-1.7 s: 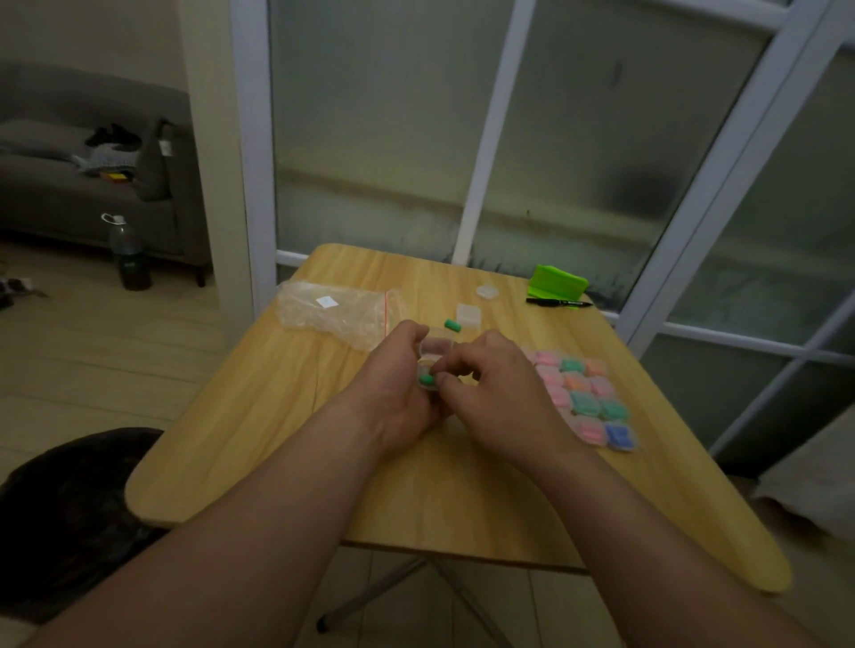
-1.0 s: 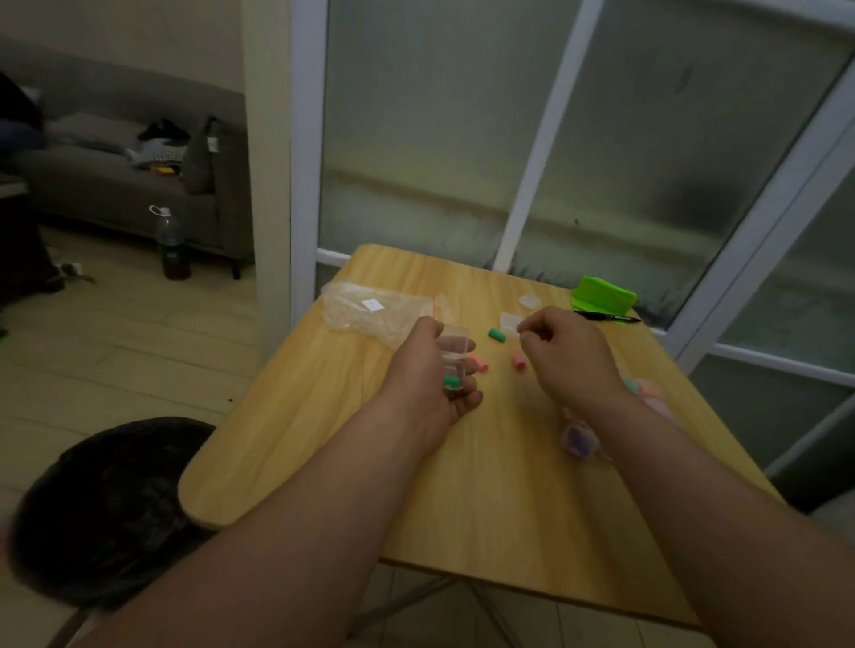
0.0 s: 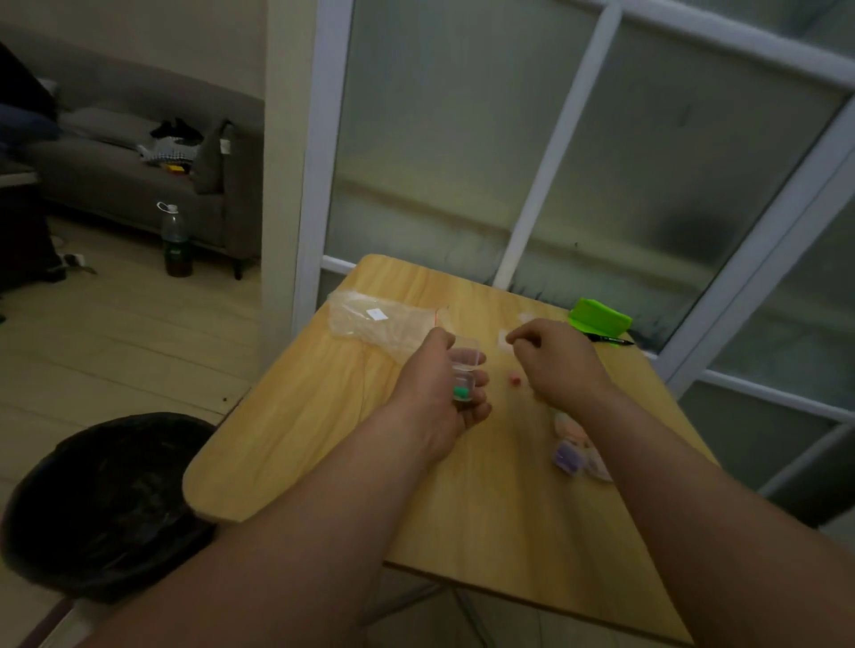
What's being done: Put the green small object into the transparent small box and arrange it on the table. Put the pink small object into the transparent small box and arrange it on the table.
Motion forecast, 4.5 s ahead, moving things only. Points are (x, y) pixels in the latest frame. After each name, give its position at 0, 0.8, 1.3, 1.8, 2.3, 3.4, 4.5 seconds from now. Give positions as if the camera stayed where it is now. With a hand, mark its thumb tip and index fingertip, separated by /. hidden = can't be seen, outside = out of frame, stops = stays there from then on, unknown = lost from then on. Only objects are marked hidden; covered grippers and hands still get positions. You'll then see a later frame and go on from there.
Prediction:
small clear plastic box: (462, 383) (501, 408) (503, 411) (501, 408) (512, 418) (545, 406) (538, 408)
green earplug: (461, 393) (497, 420) (499, 422) (497, 416) (510, 420) (543, 408) (538, 412)
green earplug: (495, 363) (499, 402) (500, 410) (495, 405) (508, 413) (543, 401) (539, 405)
left hand: (455, 342)/(487, 359) (501, 368)/(522, 386) (506, 370)/(529, 386) (491, 347)/(530, 388) (524, 407)/(538, 399) (476, 357)/(486, 357) (452, 277)/(459, 279)
right hand: (522, 342)/(508, 342) (511, 403)/(511, 404) (510, 404)/(512, 407) (523, 385)/(508, 375) (524, 417)/(547, 359) (538, 412)/(535, 382) (526, 317)/(517, 313)

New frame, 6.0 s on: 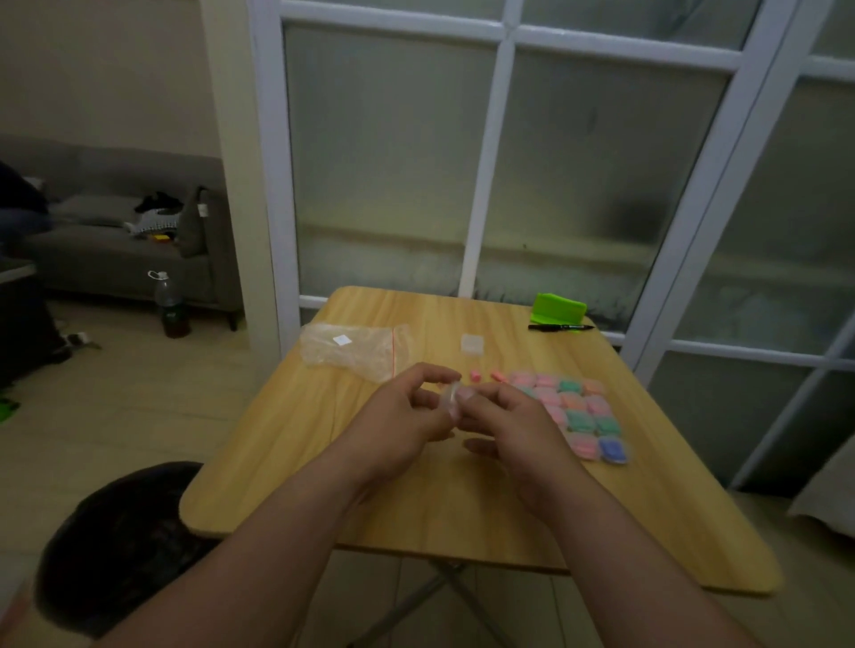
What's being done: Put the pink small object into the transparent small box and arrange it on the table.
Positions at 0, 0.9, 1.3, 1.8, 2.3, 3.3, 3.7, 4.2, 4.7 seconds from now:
small clear plastic box: (452, 401) (445, 407) (447, 408) (423, 407) (389, 406) (404, 409) (400, 402) (395, 399) (408, 403)
pink earplug: (439, 379) (439, 379) (439, 379) hidden hidden (407, 413) (405, 411) (401, 408) (413, 413)
pink earplug: (476, 375) (476, 375) (476, 375) (476, 375) (476, 375) (476, 375) (476, 375) (458, 372) (435, 367)
left hand: (463, 403)/(464, 377) (448, 422)/(454, 399) (439, 419)/(442, 396) (434, 380)/(449, 401) (396, 369)/(421, 377) (412, 377)/(435, 380) (401, 368)/(427, 377) (396, 366)/(418, 374) (412, 369)/(435, 378)
right hand: (461, 389)/(454, 397) (441, 405)/(450, 407) (469, 398)/(463, 393) (470, 372)/(461, 379) (441, 374)/(442, 371) (406, 408)/(403, 405) (492, 361)/(472, 353) (473, 369)/(489, 371) (433, 367)/(440, 366)

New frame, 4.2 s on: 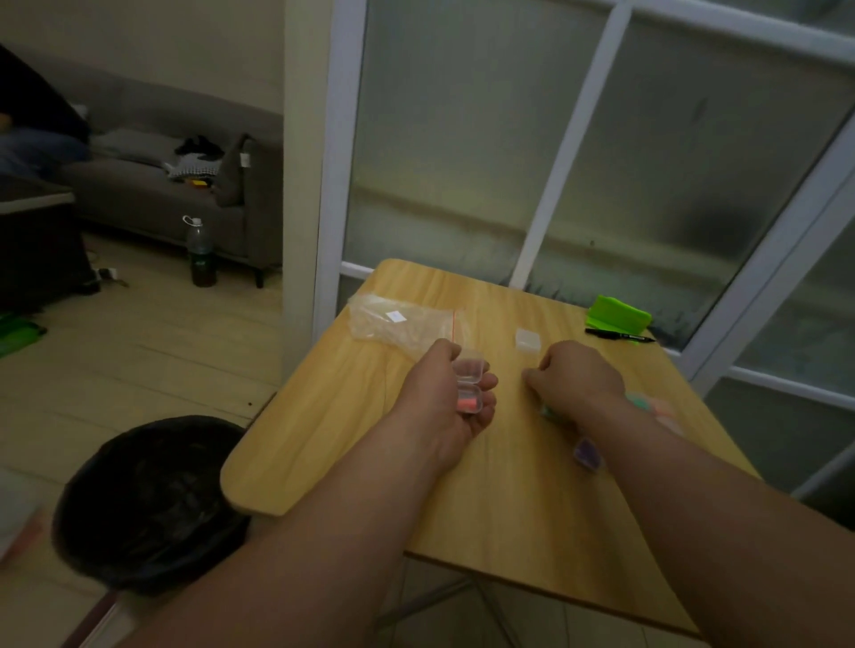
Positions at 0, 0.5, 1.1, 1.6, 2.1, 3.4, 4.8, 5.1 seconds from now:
small clear plastic box: (468, 394) (483, 402) (494, 412) (496, 410) (517, 417) (564, 435) (559, 432) hidden
pink earplug: (466, 404) (480, 411) (490, 421) (490, 420) hidden (559, 439) (558, 436) hidden
pink earplug: (527, 372) (514, 365) (492, 406) (491, 407) (515, 414) (562, 432) (561, 428) hidden
small clear plastic box: (528, 339) (528, 339) (528, 339) (528, 339) (528, 339) (528, 339) (545, 361) (553, 400)
left hand: (462, 356)/(488, 369) (482, 362)/(505, 375) (494, 371)/(513, 382) (489, 355)/(514, 382) (523, 404)/(541, 405) (496, 369)/(503, 365) (525, 344)/(531, 359) (572, 384)/(567, 382)
right hand: (531, 369)/(547, 374) (511, 364)/(519, 364) (505, 400)/(499, 395) (514, 392)/(500, 369) (504, 419)/(524, 372) (551, 432)/(554, 409) (544, 333)/(539, 343) (567, 367)/(552, 383)

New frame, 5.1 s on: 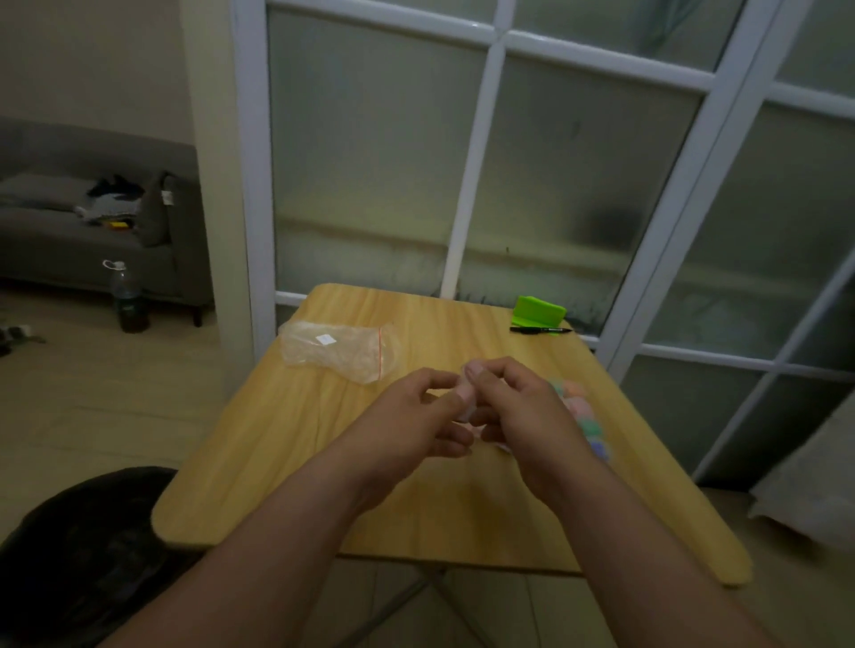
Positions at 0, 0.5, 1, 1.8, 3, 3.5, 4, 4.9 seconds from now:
small clear plastic box: (465, 397) (455, 382) (453, 385) (450, 389) (464, 402) (459, 399) (443, 418) (420, 389)
left hand: (471, 380)/(472, 378) (450, 370)/(470, 393) (450, 376)/(451, 399) (444, 387)/(455, 391) (461, 381)/(474, 385) (438, 370)/(457, 371) (460, 391)/(476, 398) (400, 356)/(431, 375)
right hand: (470, 366)/(461, 382) (455, 370)/(447, 399) (459, 379)/(438, 398) (457, 382)/(456, 364) (473, 361)/(463, 395) (477, 380)/(451, 386) (450, 357)/(436, 373) (477, 361)/(480, 365)

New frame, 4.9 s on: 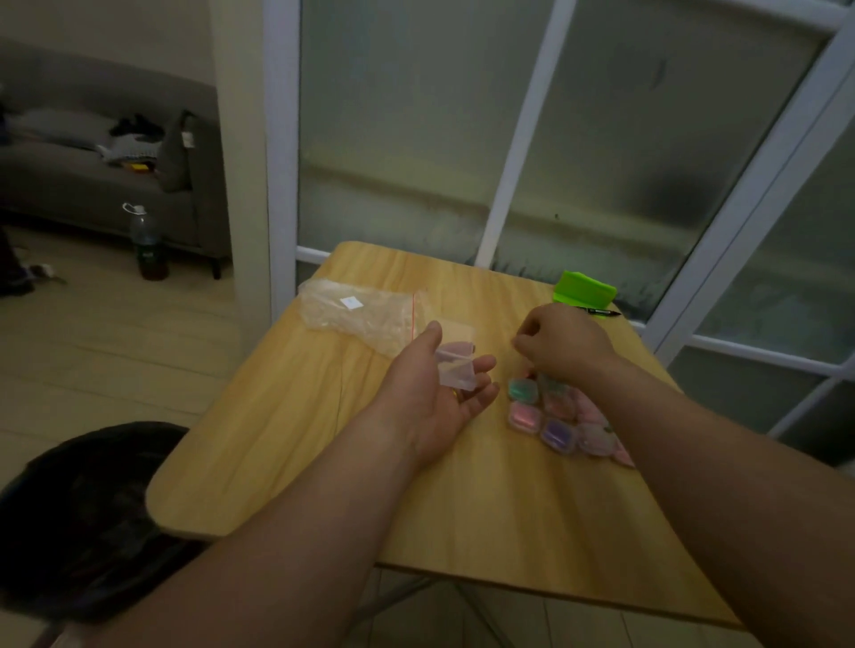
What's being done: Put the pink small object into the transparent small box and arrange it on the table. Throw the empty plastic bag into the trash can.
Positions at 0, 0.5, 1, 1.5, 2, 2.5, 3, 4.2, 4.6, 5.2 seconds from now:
small clear plastic box: (456, 367) (457, 372) (456, 362) (454, 359) (460, 368) (467, 365) (494, 370) (530, 331) (510, 355) hidden
pink earplug: hidden (447, 366) (454, 370) (452, 368) (459, 370) (465, 372) (488, 374) (529, 335) (510, 359) hidden
pink earplug: (533, 370) (533, 370) (533, 370) (510, 368) (488, 366) (466, 364) (488, 368) (529, 329) (512, 353) hidden
left hand: (437, 328)/(470, 353) (440, 329)/(490, 345) (439, 320)/(476, 346) (437, 318)/(474, 342) (449, 325)/(498, 337) (452, 320)/(491, 349) (496, 346)/(527, 359) (450, 312)/(459, 319) (412, 304)/(420, 299) (207, 296)/(231, 286)
right hand: (519, 340)/(522, 345) (452, 358)/(451, 355) (536, 358)/(528, 350) (518, 349)/(513, 352) (461, 348)/(454, 347) (502, 315)/(490, 302) (479, 383)/(497, 344) (530, 346)/(533, 319) (507, 361)/(512, 341) (403, 334)/(405, 350)

